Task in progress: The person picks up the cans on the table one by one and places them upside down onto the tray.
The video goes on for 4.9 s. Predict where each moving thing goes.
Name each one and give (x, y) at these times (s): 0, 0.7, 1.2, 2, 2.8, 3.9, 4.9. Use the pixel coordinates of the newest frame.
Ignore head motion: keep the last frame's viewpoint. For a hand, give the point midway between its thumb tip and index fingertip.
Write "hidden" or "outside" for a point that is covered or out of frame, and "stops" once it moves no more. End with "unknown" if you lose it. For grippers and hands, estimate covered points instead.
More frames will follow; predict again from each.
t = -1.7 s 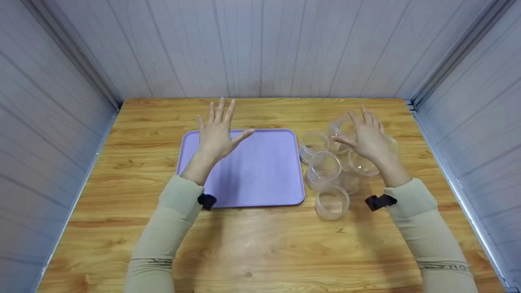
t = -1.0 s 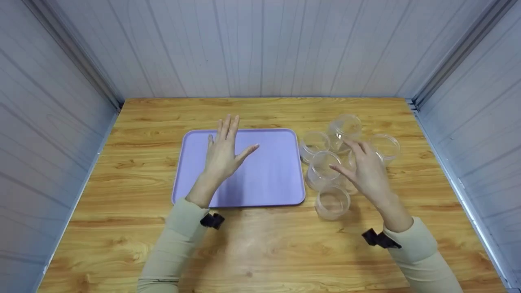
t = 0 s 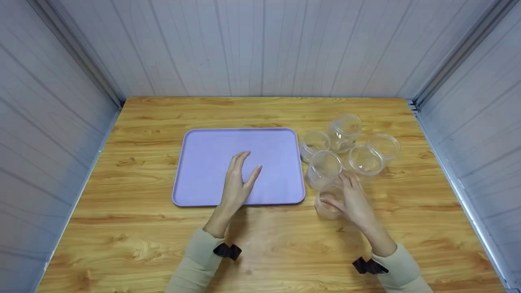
short clear plastic jar: (331, 203) (330, 202) (331, 201) (311, 196) (294, 189) (289, 188) (259, 174)
left hand: (253, 157) (258, 168) (261, 171) (267, 173) (279, 179) (278, 179) (255, 165)
right hand: (328, 185) (325, 192) (326, 194) (315, 190) (304, 183) (299, 181) (307, 166)

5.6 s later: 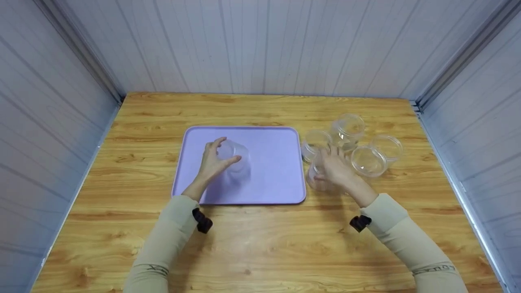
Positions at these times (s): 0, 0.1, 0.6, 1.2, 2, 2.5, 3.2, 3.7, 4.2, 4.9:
short clear plastic jar: (233, 155) (230, 155) (221, 151) (209, 147) (202, 143) stops
large clear plastic jar: (326, 170) (326, 170) (326, 170) (323, 170) (321, 168) (313, 164) (303, 154) (299, 150) (295, 149) (292, 149)
left hand: (231, 146) (228, 144) (219, 138) (209, 135) (205, 131) (204, 130) (210, 119) (231, 120) (251, 120) (270, 128)
right hand: (314, 160) (314, 160) (313, 161) (310, 161) (311, 160) (309, 155) (306, 150) stops

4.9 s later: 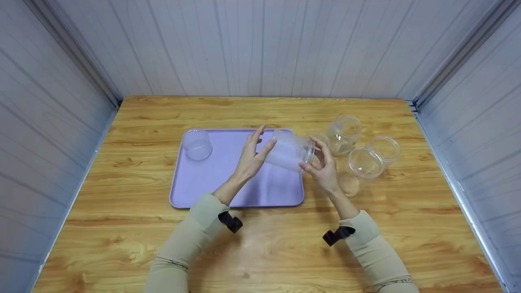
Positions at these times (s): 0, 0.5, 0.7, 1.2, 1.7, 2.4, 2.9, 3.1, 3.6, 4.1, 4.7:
large clear plastic jar: (289, 151) (289, 152) (289, 153) (285, 153) (268, 152) (252, 150) (247, 147) (245, 146) (241, 142) stops
left hand: (266, 130) (269, 134) (269, 136) (267, 139) (255, 138) (245, 135) (246, 133) (246, 131) stops
right hand: (303, 149) (303, 149) (301, 148) (303, 142) (303, 132) (300, 135) (301, 136) (301, 135) (302, 137) stops

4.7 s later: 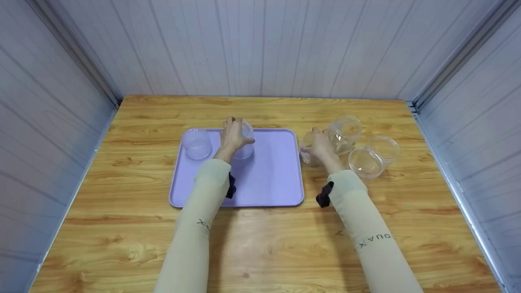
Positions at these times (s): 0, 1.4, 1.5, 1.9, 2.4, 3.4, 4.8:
medium clear plastic jar: (314, 149) (308, 144) (306, 142) (302, 140) (298, 141) (285, 153) (285, 149)
left hand: (246, 128) (249, 120) (250, 121) (258, 123) (261, 128) (265, 139) (270, 139)
right hand: (305, 136) (304, 130) (303, 130) (301, 130) (299, 133) (295, 145) (298, 142)

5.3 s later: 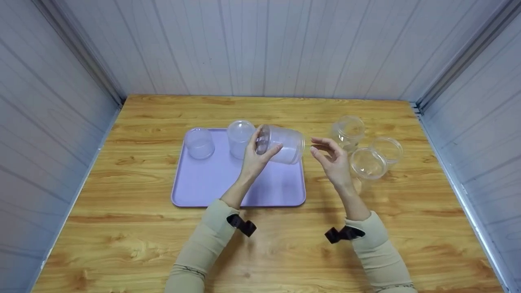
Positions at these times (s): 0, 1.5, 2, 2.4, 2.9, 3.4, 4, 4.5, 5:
tall clear plastic jar: (360, 173) (360, 173) (359, 173) (359, 173) (359, 173) (356, 170) (345, 165) (338, 165) (330, 164)
left hand: (268, 134) (286, 131) (286, 130) (286, 131) (287, 132) (288, 132) (284, 133) stops
right hand: (310, 143) (345, 148) (347, 153) (354, 157) (353, 157) (354, 154) (346, 152) stops

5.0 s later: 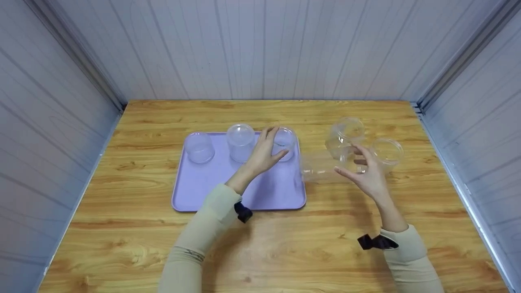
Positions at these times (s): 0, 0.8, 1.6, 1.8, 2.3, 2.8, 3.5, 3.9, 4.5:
tall clear plastic jar: (330, 167) (316, 169) (306, 173) (305, 173) (303, 174) (288, 173) (256, 172) (239, 169) (221, 172)
left hand: (281, 136) (281, 146) (277, 161) (275, 162) (274, 165) (260, 163) (237, 160) (223, 158) (208, 156)
right hand: (342, 155) (336, 159) (330, 163) (328, 162) (327, 162) (330, 160) (344, 153) (356, 144) (370, 138)

